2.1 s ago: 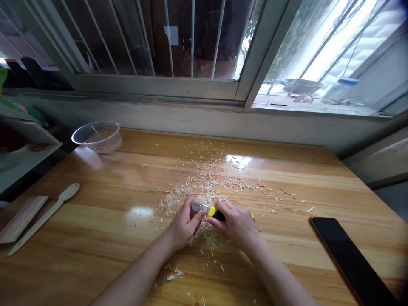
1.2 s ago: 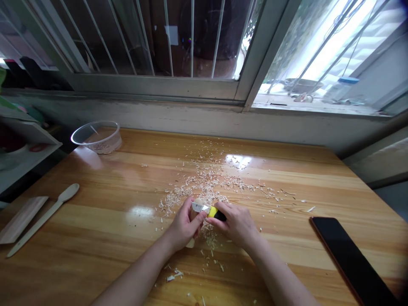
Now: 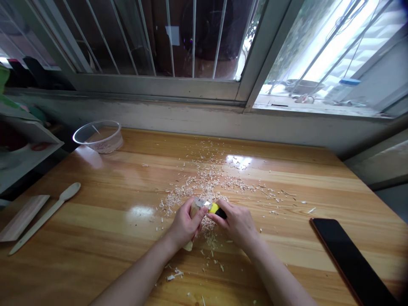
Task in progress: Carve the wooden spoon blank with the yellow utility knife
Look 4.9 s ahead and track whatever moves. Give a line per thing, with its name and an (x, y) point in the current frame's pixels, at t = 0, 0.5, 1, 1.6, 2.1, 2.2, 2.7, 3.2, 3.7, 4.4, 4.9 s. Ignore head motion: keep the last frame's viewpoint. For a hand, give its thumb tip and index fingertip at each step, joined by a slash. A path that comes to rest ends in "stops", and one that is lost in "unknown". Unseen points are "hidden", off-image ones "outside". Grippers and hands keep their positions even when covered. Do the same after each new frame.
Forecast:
yellow and black utility knife: (218, 211) (231, 197) (226, 195) (227, 195) (227, 196) (226, 196) (231, 198) (218, 204) (219, 202) (212, 209) (213, 208)
wooden spoon blank: (193, 218) (197, 206) (188, 209) (183, 210) (189, 210) (188, 209) (190, 210) (189, 208) (188, 206) (190, 212) (192, 203)
left hand: (207, 207)/(199, 213) (191, 186)/(204, 192) (188, 183)/(194, 196) (186, 184)/(190, 195) (188, 184)/(198, 196) (189, 185)/(200, 195) (190, 188)/(198, 194) (191, 187)/(200, 197) (200, 201)/(194, 195) (201, 201)/(197, 200) (199, 203)/(198, 201)
right hand: (208, 214)/(217, 213) (222, 196)/(229, 199) (217, 194)/(226, 196) (218, 194)/(227, 198) (218, 196)/(226, 197) (218, 196)/(226, 197) (223, 198)/(228, 192) (210, 202)/(213, 207) (211, 202)/(215, 201) (203, 210)/(212, 210) (204, 208)/(211, 207)

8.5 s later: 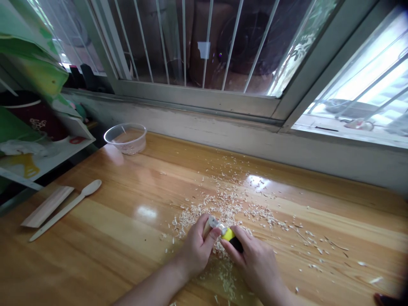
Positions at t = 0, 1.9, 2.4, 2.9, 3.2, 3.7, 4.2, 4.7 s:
left hand: (218, 226)/(217, 230) (216, 233)/(215, 211) (215, 231)/(219, 222) stops

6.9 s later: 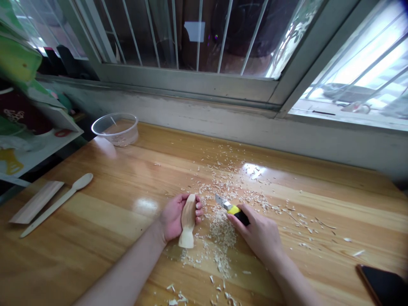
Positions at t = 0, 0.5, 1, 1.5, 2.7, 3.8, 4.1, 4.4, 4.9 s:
yellow and black utility knife: (239, 214) (241, 213) (247, 212) (246, 216) (225, 226) (227, 226) stops
wooden spoon blank: (188, 221) (193, 231) (191, 227) (201, 227) stops
left hand: (194, 196)/(198, 200) (202, 203)/(208, 209) (198, 196)/(199, 206) (219, 227)/(215, 215) (216, 220)/(211, 220) (216, 220)/(212, 215) (215, 216)/(211, 215) (217, 219)/(216, 216) (216, 219)/(214, 213)
right hand: (230, 215)/(238, 214) (232, 212)/(238, 209) (237, 211)/(242, 206) (237, 214)/(240, 206) (219, 229)/(220, 217) (219, 230)/(222, 221) (221, 227)/(224, 218) stops

